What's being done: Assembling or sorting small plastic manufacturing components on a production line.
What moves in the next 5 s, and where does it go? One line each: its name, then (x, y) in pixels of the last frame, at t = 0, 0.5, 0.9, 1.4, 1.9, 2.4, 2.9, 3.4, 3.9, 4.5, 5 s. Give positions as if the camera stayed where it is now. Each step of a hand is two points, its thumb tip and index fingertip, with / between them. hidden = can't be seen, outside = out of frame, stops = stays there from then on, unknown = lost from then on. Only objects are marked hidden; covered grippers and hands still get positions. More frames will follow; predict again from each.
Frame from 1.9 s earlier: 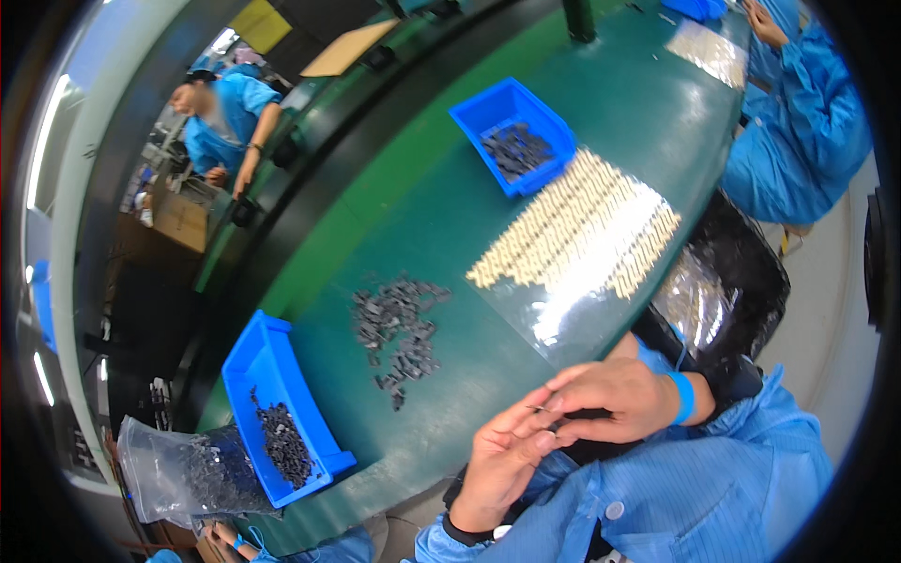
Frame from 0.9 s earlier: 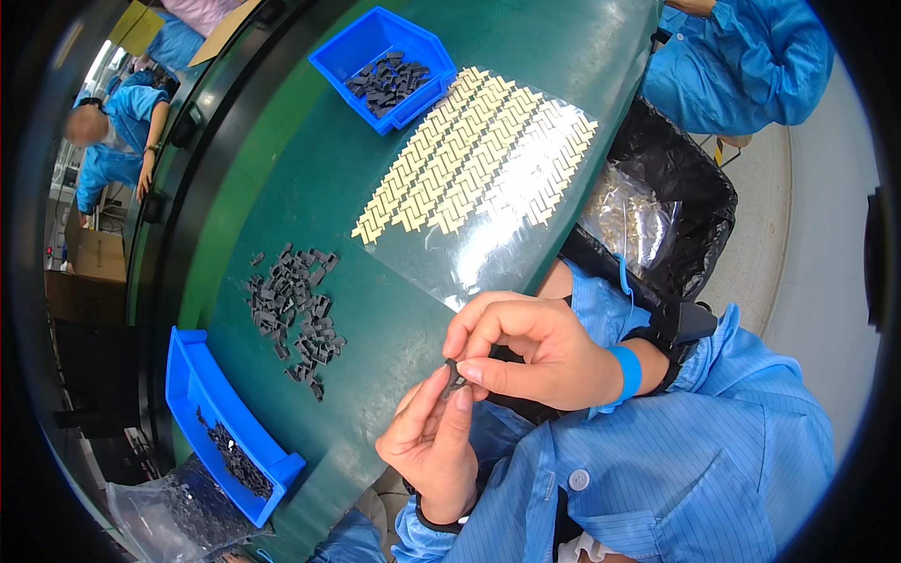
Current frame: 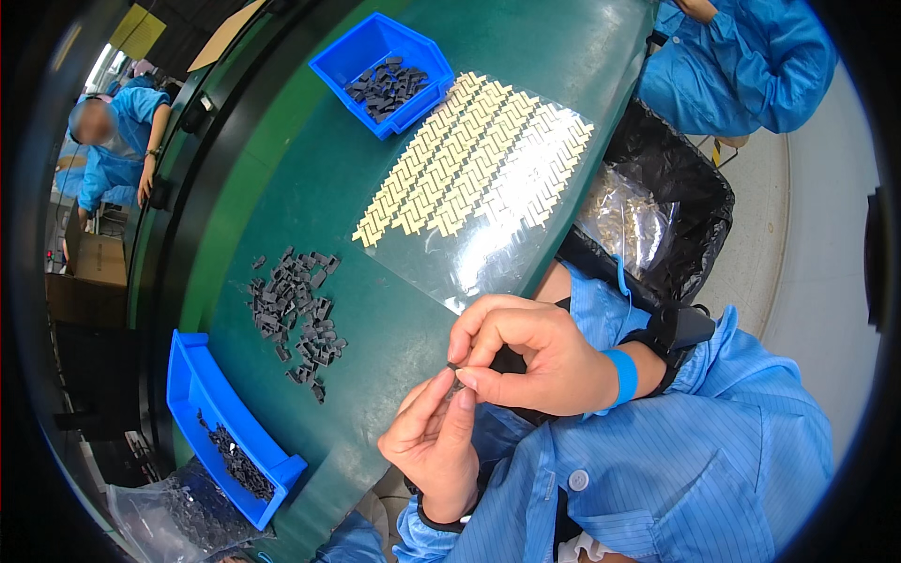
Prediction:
small black plastic part: (456, 384) (463, 379) (461, 381) (461, 380) (460, 381) (460, 380) (457, 372) (475, 400) (485, 391) (491, 402) hidden
left hand: (467, 399)/(443, 371) (469, 395)/(450, 367) (468, 395)/(448, 363) (458, 395)/(445, 365) (448, 395)/(447, 369) (449, 404)/(444, 382) (446, 394)/(436, 371) (468, 411)/(462, 385) (498, 409)/(474, 367) (469, 418)/(478, 395) (208, 474)/(174, 466)
right hand: (469, 384)/(482, 377) (476, 368)/(482, 364) (474, 373)/(480, 367) (468, 376)/(483, 371) (468, 380)/(485, 372) (469, 393)/(474, 374) (470, 393)/(467, 368) (491, 398)/(489, 398) (484, 404)/(486, 405) (494, 426)/(497, 393) (491, 342)/(493, 313)

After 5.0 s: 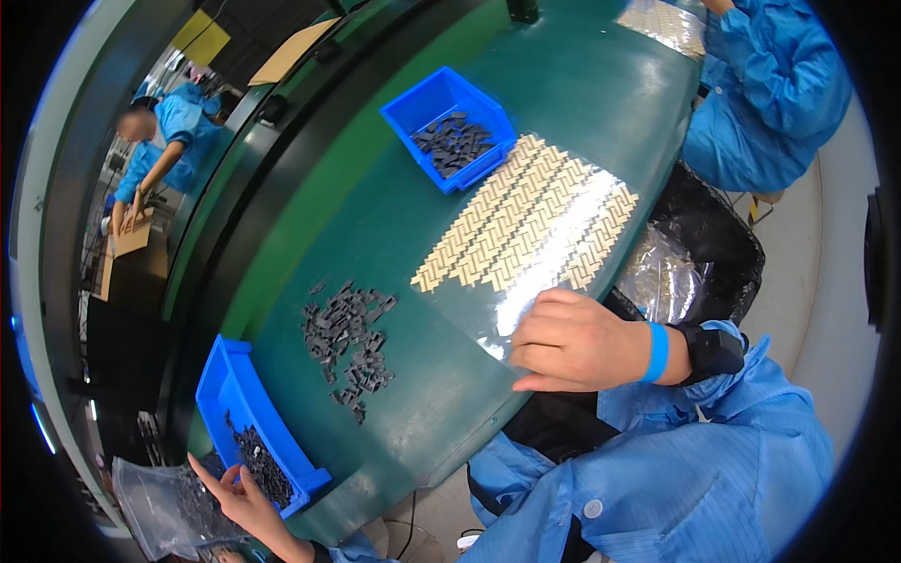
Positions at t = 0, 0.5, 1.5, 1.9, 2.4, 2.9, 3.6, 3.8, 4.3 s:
yellow-backed black adhesive strip: hidden hidden (486, 238) (480, 367) (503, 429) (496, 415) (505, 399) (507, 407) (512, 412)
left hand: (230, 469)/(196, 455) (449, 347)/(440, 323) (473, 309)/(438, 288) (500, 382)/(493, 360) (508, 435)/(515, 427) (504, 421)/(500, 415) (503, 409)/(511, 402) (507, 416)/(515, 406) (513, 421)/(505, 405)
right hand: (525, 387)/(530, 362) (531, 360)/(527, 339) (495, 243)/(497, 234) (505, 379)/(503, 367) (515, 432)/(514, 417) (517, 421)/(524, 410) (593, 345)/(589, 332) (521, 414)/(515, 400) (522, 419)/(520, 405)

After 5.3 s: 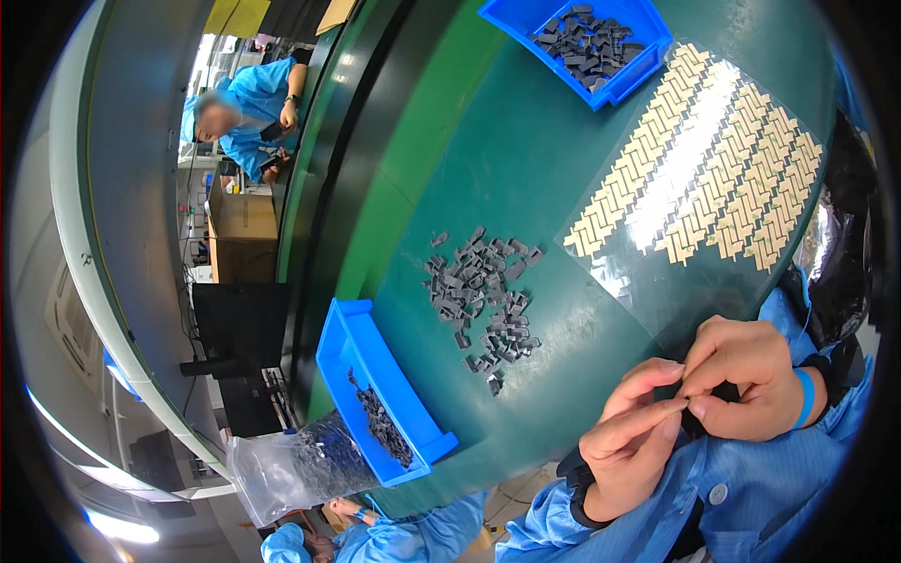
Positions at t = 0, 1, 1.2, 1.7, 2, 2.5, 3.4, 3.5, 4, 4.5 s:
yellow-backed black adhesive strip: (684, 398) (618, 429) (625, 453) (637, 448) (678, 350) (684, 357) (686, 427) (674, 415) (663, 405) (664, 402)
small black plastic part: hidden hidden hidden hidden hidden (508, 338) (662, 427) (660, 419) (658, 410) (658, 410)
left hand: (680, 416)/(684, 397) (607, 440)/(616, 437) (600, 465)/(620, 469) (624, 461)/(637, 462) (528, 369)/(511, 355) (511, 350)/(505, 342) (652, 450)/(648, 413) (645, 440)/(644, 409) (645, 429)/(646, 401) (648, 427)/(648, 400)
right hand: (689, 408)/(686, 396) (828, 262)/(829, 253) (673, 455)/(681, 434) (656, 445)/(666, 434) (694, 358)/(698, 349) (696, 368)/(703, 357) (693, 435)/(698, 412) (683, 426)/(686, 414) (680, 418)/(681, 411) (671, 420)/(679, 409)

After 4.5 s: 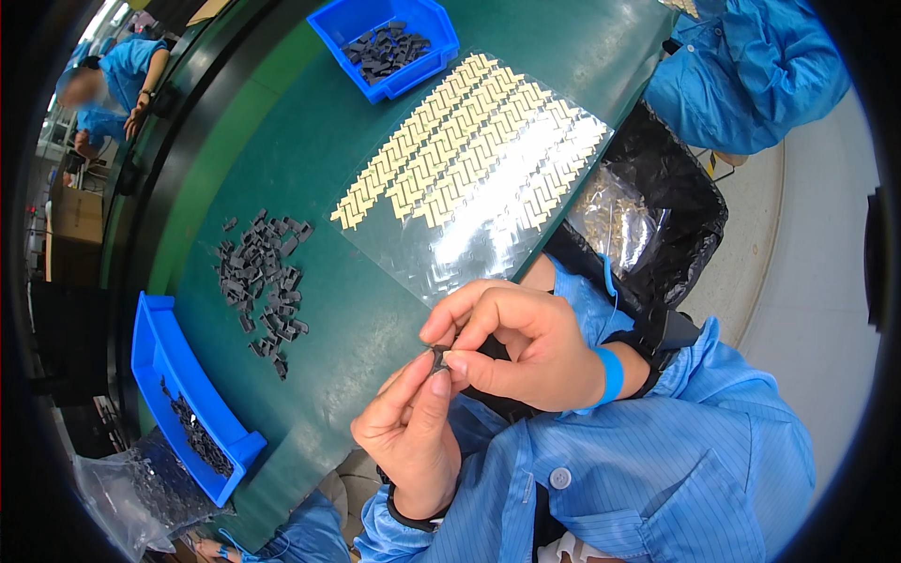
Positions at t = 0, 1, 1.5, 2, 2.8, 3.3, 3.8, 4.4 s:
yellow-backed black adhesive strip: (438, 349) (439, 351) (434, 343) (436, 339) (432, 334) (429, 341) (449, 369) hidden
small black plastic part: (438, 363) (441, 363) (438, 354) (438, 350) (439, 348) (435, 352) (454, 376) (449, 387)
left hand: (432, 381)/(423, 353) (426, 383)/(427, 359) (424, 373)/(428, 351) (429, 372)/(424, 344) (427, 367)/(428, 341) (422, 371)/(426, 351) (450, 393)/(438, 366) (461, 398)/(438, 359)
right hand: (452, 368)/(457, 355) (451, 370)/(462, 359) (451, 354)/(461, 351) (460, 351)/(455, 341) (449, 351)/(453, 345) (448, 360)/(455, 348) (465, 374)/(459, 364) (452, 384)/(469, 384)

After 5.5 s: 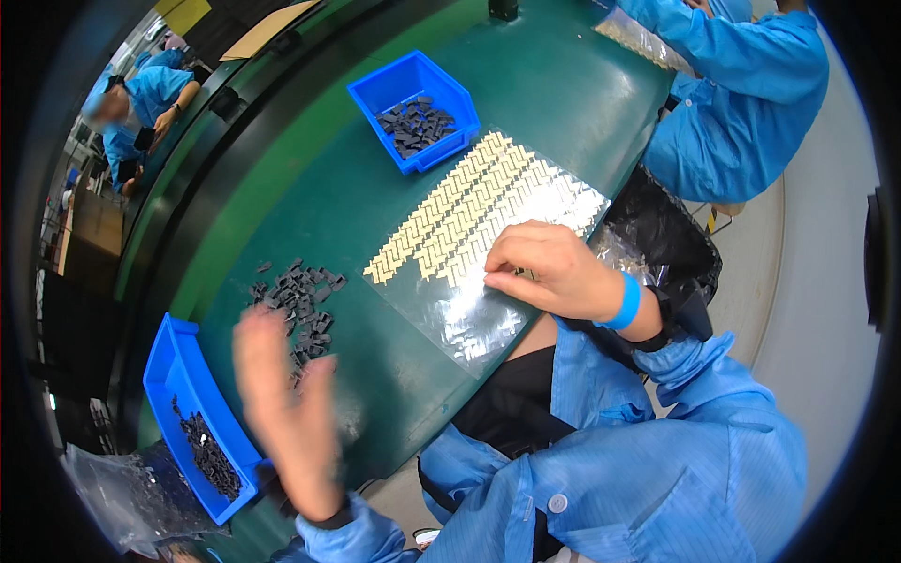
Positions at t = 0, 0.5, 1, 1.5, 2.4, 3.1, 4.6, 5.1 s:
yellow-backed black adhesive strip: hidden hidden (472, 242) (475, 390) (487, 404) (490, 395) (463, 421) (454, 399)
left hand: (306, 370)/(266, 321) (454, 291)/(444, 231) (457, 299)/(438, 239) (466, 402)/(485, 384) (486, 413)/(488, 405) (488, 406)/(499, 396) (450, 439)/(469, 437) (448, 428)/(436, 411)
right hand: (494, 283)/(502, 271) (469, 294)/(465, 271) (481, 246)/(483, 237) (508, 394)/(492, 382) (500, 404)/(496, 397) (509, 404)/(502, 390) (526, 350)/(523, 343) (474, 392)/(479, 388)

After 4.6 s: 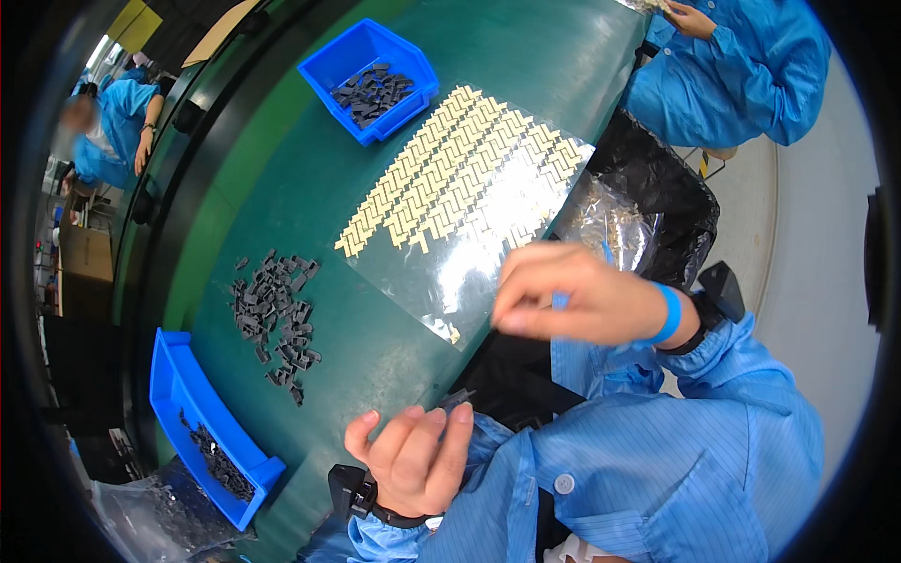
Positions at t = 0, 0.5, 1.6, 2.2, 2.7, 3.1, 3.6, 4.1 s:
yellow-backed black adhesive strip: (458, 398) (444, 377) (432, 365) (433, 371) (435, 369) (434, 373) (434, 377) (445, 383)
left hand: (447, 418)/(464, 416) (444, 405)/(427, 390) (429, 405)/(418, 374) (451, 402)/(425, 372) (447, 402)/(425, 372) (448, 403)/(426, 374) (432, 404)/(423, 376) (438, 409)/(419, 385)
right hand: (518, 317)/(514, 310) (464, 368)/(469, 363) (453, 380)/(453, 376) (452, 387)/(456, 380) (453, 387)/(458, 379) (451, 390)/(459, 383) (449, 393)/(459, 384) (451, 400)/(453, 377)

